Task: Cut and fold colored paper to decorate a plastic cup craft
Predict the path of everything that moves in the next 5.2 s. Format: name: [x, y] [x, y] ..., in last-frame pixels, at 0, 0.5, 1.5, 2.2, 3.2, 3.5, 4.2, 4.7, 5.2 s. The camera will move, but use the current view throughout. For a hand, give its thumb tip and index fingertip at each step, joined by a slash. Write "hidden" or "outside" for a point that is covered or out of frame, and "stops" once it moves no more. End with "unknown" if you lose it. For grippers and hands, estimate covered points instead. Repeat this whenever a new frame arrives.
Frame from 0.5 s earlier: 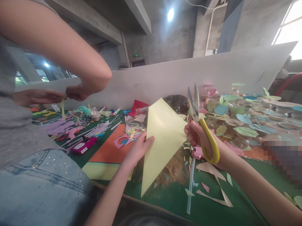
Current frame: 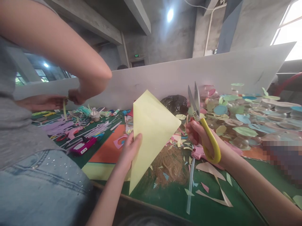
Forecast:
yellow-handled scissors: [201, 121] [199, 124] [194, 127] [183, 145] [182, 146] [181, 147] [180, 148] stops
folded yellow paper sheet: [151, 133] [148, 139] [134, 137] [133, 133] [138, 132] [137, 132] [141, 134] [145, 135] [145, 138]
left hand: [142, 134]/[142, 130] [142, 136]/[143, 133] [125, 136]/[125, 134] [124, 139]/[124, 134] [129, 141]/[128, 141] [128, 142]/[127, 141] [131, 144]/[130, 139] [135, 145]/[133, 140] [136, 147]/[135, 141]
right hand: [189, 122]/[189, 132] [188, 124]/[189, 133] [184, 128]/[191, 141] [176, 152]/[186, 159] [175, 152]/[188, 159] [173, 155]/[189, 159] unknown

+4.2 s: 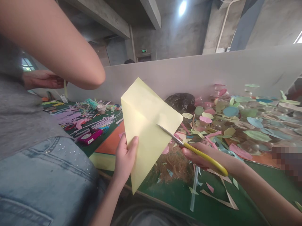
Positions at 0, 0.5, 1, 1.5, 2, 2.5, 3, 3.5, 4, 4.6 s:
yellow-handled scissors: [188, 146] [187, 146] [186, 148] [186, 148] [185, 148] [185, 149] [183, 150] [181, 149] stops
folded yellow paper sheet: [147, 129] [152, 130] [152, 133] [157, 139] [154, 140] [159, 142] [159, 146] [159, 152] [159, 156] [162, 165]
left hand: [137, 137]/[136, 133] [141, 139]/[139, 134] [142, 141]/[141, 135] [146, 145]/[145, 139] [147, 145]/[146, 140] [148, 146]/[148, 141] [148, 146]/[148, 141] [150, 148]/[151, 144] [152, 149]/[153, 145] [155, 151]/[156, 146]

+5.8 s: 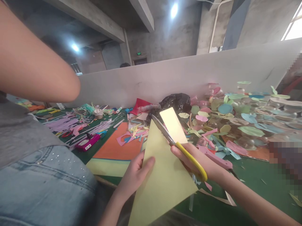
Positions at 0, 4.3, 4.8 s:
rectangular yellow paper strip: [173, 125] [135, 146] [154, 128]
left hand: [155, 157]/[157, 152] [114, 145]/[118, 144] [127, 129]/[128, 126]

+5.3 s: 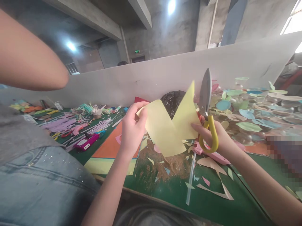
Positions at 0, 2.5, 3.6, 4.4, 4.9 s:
yellow-handled scissors: [208, 116] [205, 115] [204, 116] [206, 117] [200, 118]
folded yellow paper sheet: [187, 116] [199, 108] [196, 100] [197, 98] [191, 98]
rectangular yellow paper strip: [161, 127] [183, 124] [182, 125] [184, 125] [181, 126]
pink and blue paper scraps: [119, 139] [132, 133] [130, 140] hidden hidden
left hand: [145, 111]/[149, 106] [131, 129]/[135, 127] [126, 142]/[133, 137] unknown

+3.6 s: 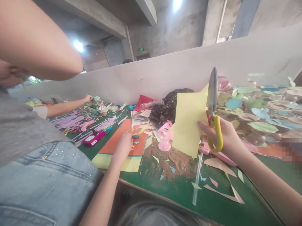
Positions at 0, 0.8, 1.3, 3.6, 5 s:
small yellow paper scrap: [149, 142] [149, 142] [149, 142] [149, 142] [149, 128]

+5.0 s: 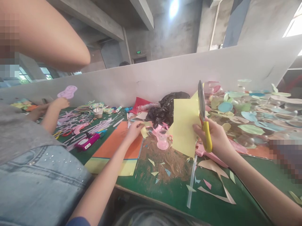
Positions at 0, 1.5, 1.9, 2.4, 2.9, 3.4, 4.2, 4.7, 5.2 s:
yellow-handled scissors: [204, 119] [206, 117] [207, 118] [209, 117] [177, 113] [157, 114] [185, 119] [191, 118] [185, 122]
folded yellow paper sheet: [196, 100] [196, 101] [197, 99] [192, 120] [171, 105] [153, 129] stops
rectangular yellow paper strip: [185, 126] [186, 126] [186, 125] [170, 115] [117, 124] [119, 142] [152, 107] [153, 116] [156, 122]
right hand: [192, 127]/[201, 131] [196, 126]/[201, 130] [195, 124]/[198, 130] [196, 124]/[205, 131] [184, 118]/[183, 116] [152, 119]/[160, 119] [173, 123]/[176, 126] [178, 123]/[180, 125] [176, 126]/[178, 133]

